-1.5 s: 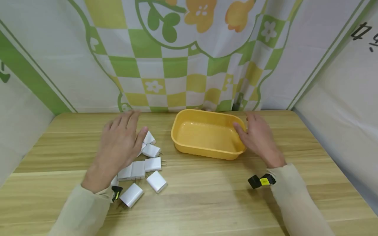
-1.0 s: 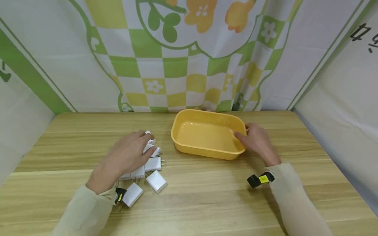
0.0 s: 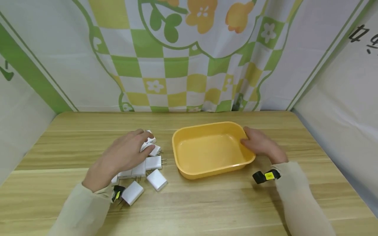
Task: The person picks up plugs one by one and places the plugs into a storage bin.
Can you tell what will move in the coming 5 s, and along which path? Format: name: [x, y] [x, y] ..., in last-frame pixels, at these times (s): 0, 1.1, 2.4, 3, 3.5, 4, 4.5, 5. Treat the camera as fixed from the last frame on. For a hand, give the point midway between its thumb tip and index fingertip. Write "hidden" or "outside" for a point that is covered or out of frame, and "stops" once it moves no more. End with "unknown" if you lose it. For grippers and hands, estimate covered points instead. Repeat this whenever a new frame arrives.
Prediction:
white charger plug: [146, 144] [140, 147] [140, 145] [151, 139] [197, 135] [214, 139] [220, 141] [221, 141]
left hand: [150, 142] [140, 136] [136, 148] [147, 140] [186, 137] [205, 141] [211, 143] [213, 145]

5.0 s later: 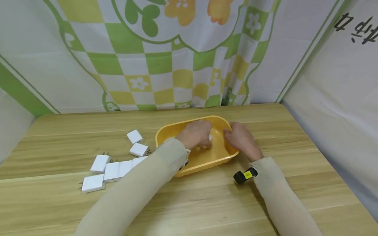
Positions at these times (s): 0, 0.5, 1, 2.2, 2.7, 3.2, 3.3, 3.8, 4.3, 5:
left hand: [202, 143] [200, 139] [204, 136] [193, 117] [150, 121] [133, 131] [133, 131] [131, 136] [127, 143] [128, 141]

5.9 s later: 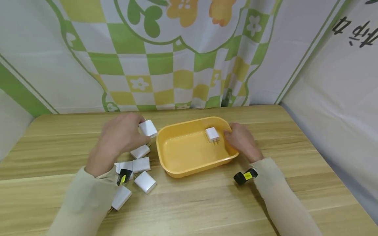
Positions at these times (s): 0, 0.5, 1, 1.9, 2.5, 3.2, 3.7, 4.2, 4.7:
white charger plug: [148, 128] [192, 118] [213, 126] [220, 144] [222, 147] [222, 148] stops
left hand: [143, 134] [182, 124] [201, 128] [210, 147] [213, 150] [213, 152] [214, 153] [210, 143] [188, 126]

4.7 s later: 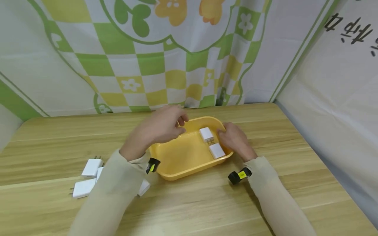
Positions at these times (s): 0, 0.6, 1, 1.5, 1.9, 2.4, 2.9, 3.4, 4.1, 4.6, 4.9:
white charger plug: [133, 153] [133, 153] [133, 153] [135, 151] [135, 151] [135, 151] [132, 140] [161, 129] [200, 137] [201, 139] hidden
left hand: [181, 126] [146, 131] [137, 139] [131, 148] [129, 150] [126, 153] [129, 144] [153, 136] [191, 135] stops

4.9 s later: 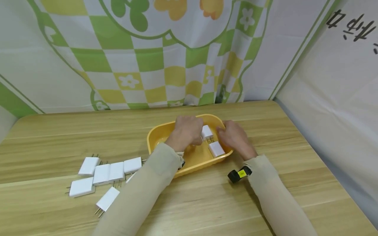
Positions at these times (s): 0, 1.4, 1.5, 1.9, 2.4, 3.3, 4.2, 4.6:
white charger plug: [133, 165] [133, 165] [133, 165] [133, 165] [135, 163] [135, 155] [130, 137] [164, 137]
left hand: [190, 136] [151, 136] [144, 139] [132, 157] [134, 164] [130, 158] [129, 145] [156, 146]

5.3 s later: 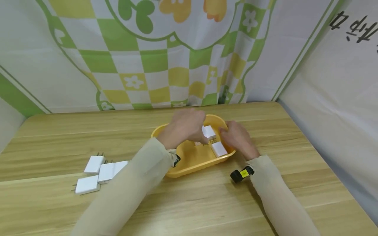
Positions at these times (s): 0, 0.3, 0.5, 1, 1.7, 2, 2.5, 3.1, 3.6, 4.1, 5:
white charger plug: [196, 136] [206, 136] [207, 139] [209, 146] [208, 151] stops
left hand: [197, 137] [200, 139] [200, 142] [201, 148] [201, 151] [201, 150] [188, 136] [153, 139] [141, 156] [141, 182] [137, 184]

